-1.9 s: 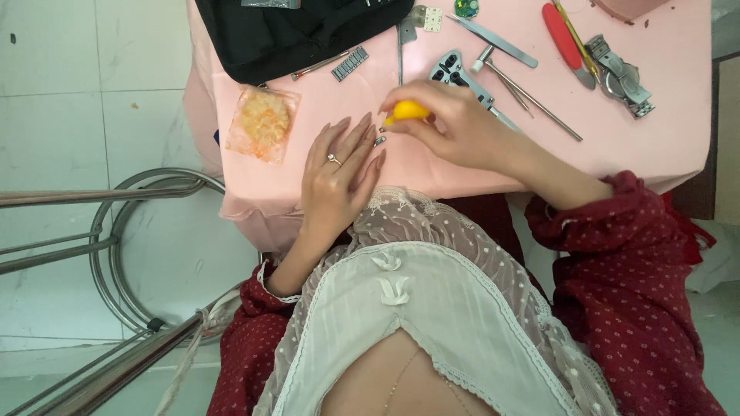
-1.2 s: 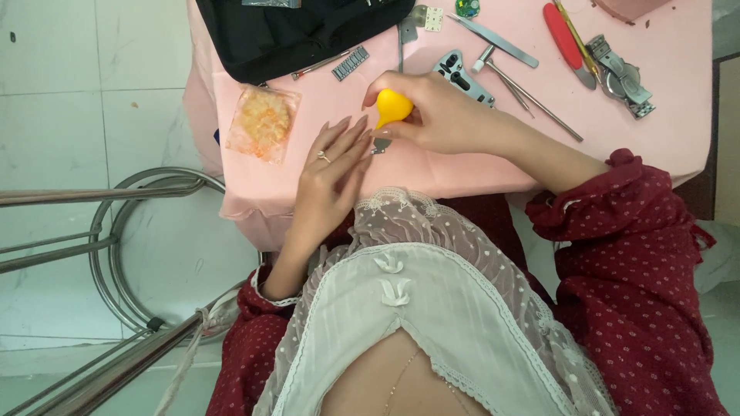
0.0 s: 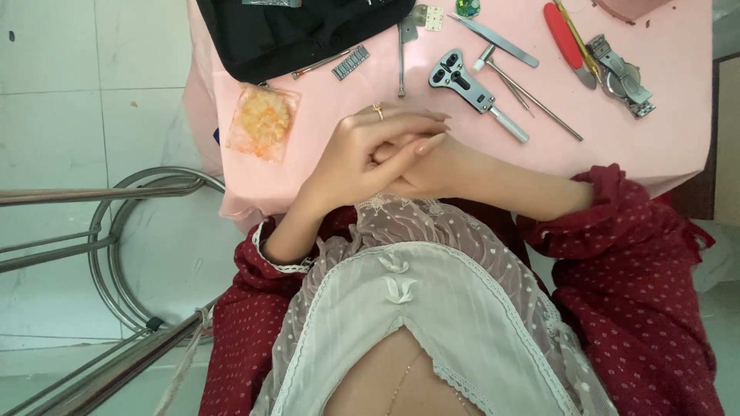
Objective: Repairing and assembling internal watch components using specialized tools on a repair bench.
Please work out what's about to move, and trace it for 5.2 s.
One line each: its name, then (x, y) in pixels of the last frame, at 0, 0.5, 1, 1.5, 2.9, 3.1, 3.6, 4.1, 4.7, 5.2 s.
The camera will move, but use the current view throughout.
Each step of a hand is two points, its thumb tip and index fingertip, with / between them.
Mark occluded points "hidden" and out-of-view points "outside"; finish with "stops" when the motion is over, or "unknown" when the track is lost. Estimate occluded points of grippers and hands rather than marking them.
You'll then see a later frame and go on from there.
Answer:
yellow-handled case knife: hidden hidden hidden (386, 181) (375, 181) (377, 164) (362, 168) (364, 177) (363, 183) (368, 189)
silver watch case opener wrench: (474, 92) (474, 92) (474, 92) (474, 92) (474, 92) (474, 92) (474, 92) (475, 95) (430, 146) (413, 170)
left hand: (429, 142)/(445, 129) (415, 125)/(440, 136) (413, 142)/(442, 144) (357, 124)/(366, 127) (378, 189)/(364, 136) (381, 178)/(390, 131) (355, 151)/(372, 164) (340, 161)/(370, 174) (336, 172)/(366, 182) (341, 182)/(373, 185)
right hand: (365, 176)/(369, 157) (365, 171)/(370, 149) (360, 186)/(372, 165) (363, 175)/(379, 176) (358, 245)/(386, 98) (357, 184)/(393, 86) (492, 103)/(512, 82) (496, 121)/(494, 102) (448, 163)/(435, 142) (432, 183)/(414, 166)

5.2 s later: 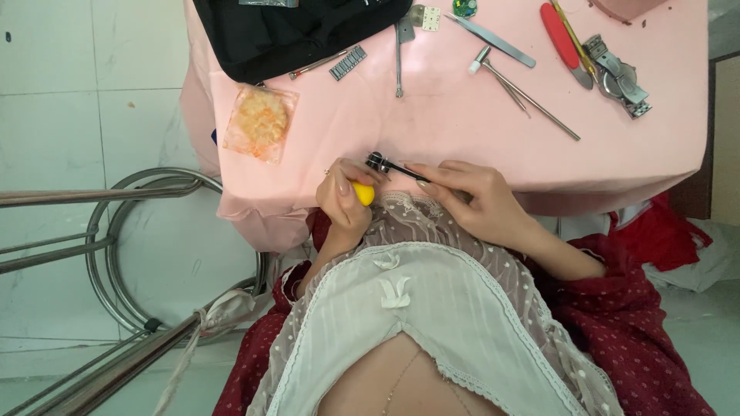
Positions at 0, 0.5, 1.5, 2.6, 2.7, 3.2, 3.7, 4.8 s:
yellow-handled case knife: (364, 191) (363, 190) (364, 182) (361, 183) (362, 182) (361, 181) (357, 178) (388, 130)
silver watch case opener wrench: (408, 172) (413, 168) (410, 171) (404, 172) (405, 168) (406, 166) (428, 140) (446, 86)
left hand: (336, 184)/(369, 186) (336, 183)/(372, 186) (337, 172)/(362, 178) (330, 172)/(359, 179) (331, 172)/(360, 179) (332, 174)/(360, 177) (321, 177)/(354, 174) (351, 127)/(340, 97)
right hand: (427, 184)/(410, 167) (433, 180)/(416, 168) (430, 181)/(413, 169) (427, 183)/(412, 172) (427, 178)/(412, 169) (428, 175)/(414, 168) (443, 150)/(435, 140) (377, 141)/(366, 108)

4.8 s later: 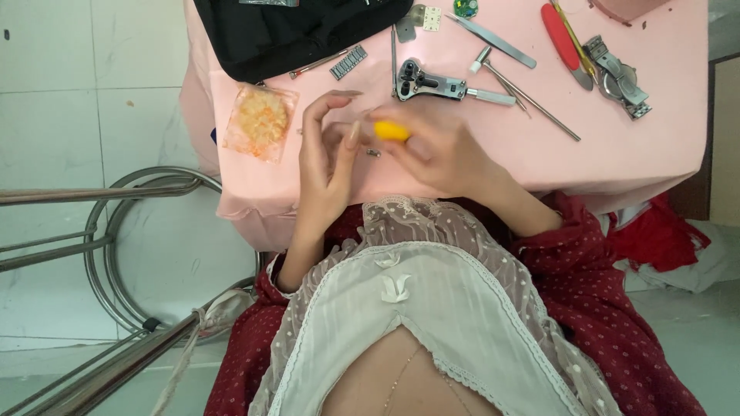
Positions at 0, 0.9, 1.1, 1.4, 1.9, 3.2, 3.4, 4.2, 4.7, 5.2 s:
yellow-handled case knife: (390, 131) (395, 121) (378, 145) (372, 164) (382, 139) (391, 137) (391, 138) (373, 143) (372, 143) (381, 139)
left hand: (353, 127)/(342, 97) (370, 162)/(366, 148) (367, 163)/(360, 135) (368, 176)/(368, 148) (375, 162)/(365, 154) (374, 158)/(383, 145) stops
right hand: (379, 142)/(368, 108) (382, 129)/(385, 93) (366, 149)/(355, 125) (354, 170)/(344, 161) (370, 151)/(357, 119) (380, 140)/(371, 119) (380, 140)/(372, 120) (373, 143)/(356, 128) (370, 146)/(355, 131) (372, 144)/(358, 126)

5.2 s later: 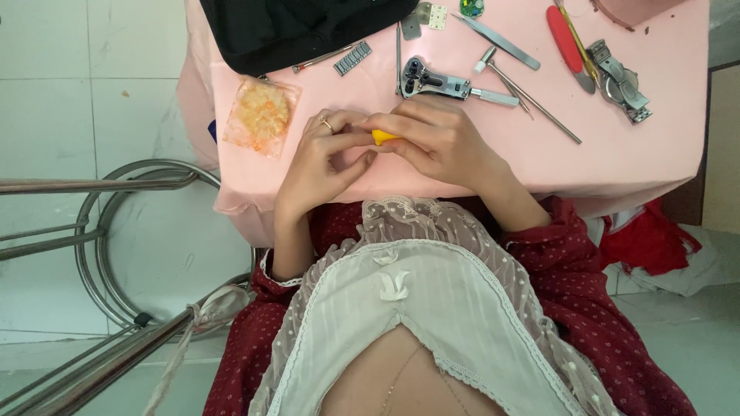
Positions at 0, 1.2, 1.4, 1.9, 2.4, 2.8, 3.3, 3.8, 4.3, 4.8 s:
yellow-handled case knife: (385, 138) (378, 149) (386, 144) (377, 153) (380, 148) (379, 156) (376, 169) (376, 171) (381, 187) (382, 181)
silver watch case opener wrench: (453, 87) (453, 87) (453, 87) (453, 87) (457, 92) (460, 99) (439, 129) (435, 138) (427, 154) (430, 136)
left hand: (374, 157)/(381, 144) (384, 162)/(369, 113) (386, 157)/(368, 110) (373, 159)/(374, 138) (383, 153)/(384, 132) (381, 163)/(386, 144) (385, 180)/(394, 172) (385, 185)/(391, 176) (376, 197)/(396, 190) (378, 196)/(395, 186)
right hand: (376, 143)/(362, 123) (379, 156)/(362, 138) (375, 153)/(361, 138) (477, 90)/(495, 57) (499, 104)/(493, 92) (475, 114)/(479, 104) (448, 136)/(447, 120) (444, 149)/(441, 129) (439, 150)/(424, 145) (439, 140)/(429, 129)

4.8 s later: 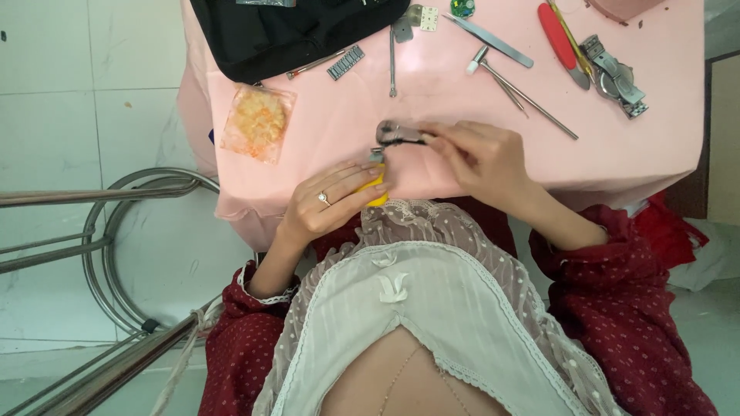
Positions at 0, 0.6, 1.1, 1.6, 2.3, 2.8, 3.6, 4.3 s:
yellow-handled case knife: (376, 183) (367, 136) (336, 124) (390, 118) (407, 93) (406, 99) (384, 120) (386, 100)
silver watch case opener wrench: (423, 136) (436, 128) (452, 114) (458, 120) stops
small metal watch link: (376, 150) (376, 150) (376, 150) (376, 150) (376, 150) (380, 131) stops
left hand: (372, 198)/(389, 188) (368, 143)/(372, 120) (346, 135)/(339, 105) (380, 140)/(371, 106) (365, 146)/(364, 116) (389, 164)/(374, 126) (382, 156)/(374, 128) (381, 158)/(376, 125)
right hand: (433, 140)/(422, 129) (449, 124)/(441, 125) (464, 101)/(473, 103) (388, 131)/(377, 81) (403, 93)/(393, 78) (396, 98)/(395, 85) (400, 104)/(388, 107) (395, 106)/(389, 95)

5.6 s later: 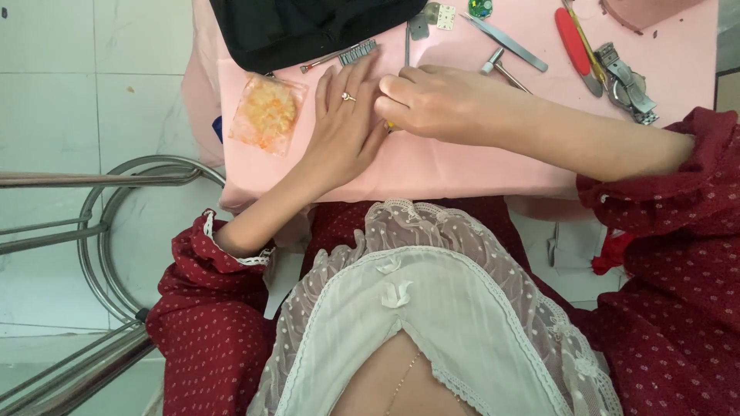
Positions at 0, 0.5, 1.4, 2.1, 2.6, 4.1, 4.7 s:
yellow-handled case knife: (390, 125) (395, 118) (404, 106) hidden hidden hidden (405, 127)
left hand: (384, 122)/(385, 83) (388, 118)/(385, 72) (359, 125)/(351, 100) (349, 111)/(342, 91) (347, 116)/(340, 99) (324, 111)/(325, 90) (358, 117)/(353, 98)
right hand: (397, 99)/(409, 109) (403, 93)/(407, 113) (417, 135)/(404, 120) (419, 128)/(404, 135) (388, 144)/(412, 127) (377, 139)/(392, 145) (389, 134)/(382, 116)

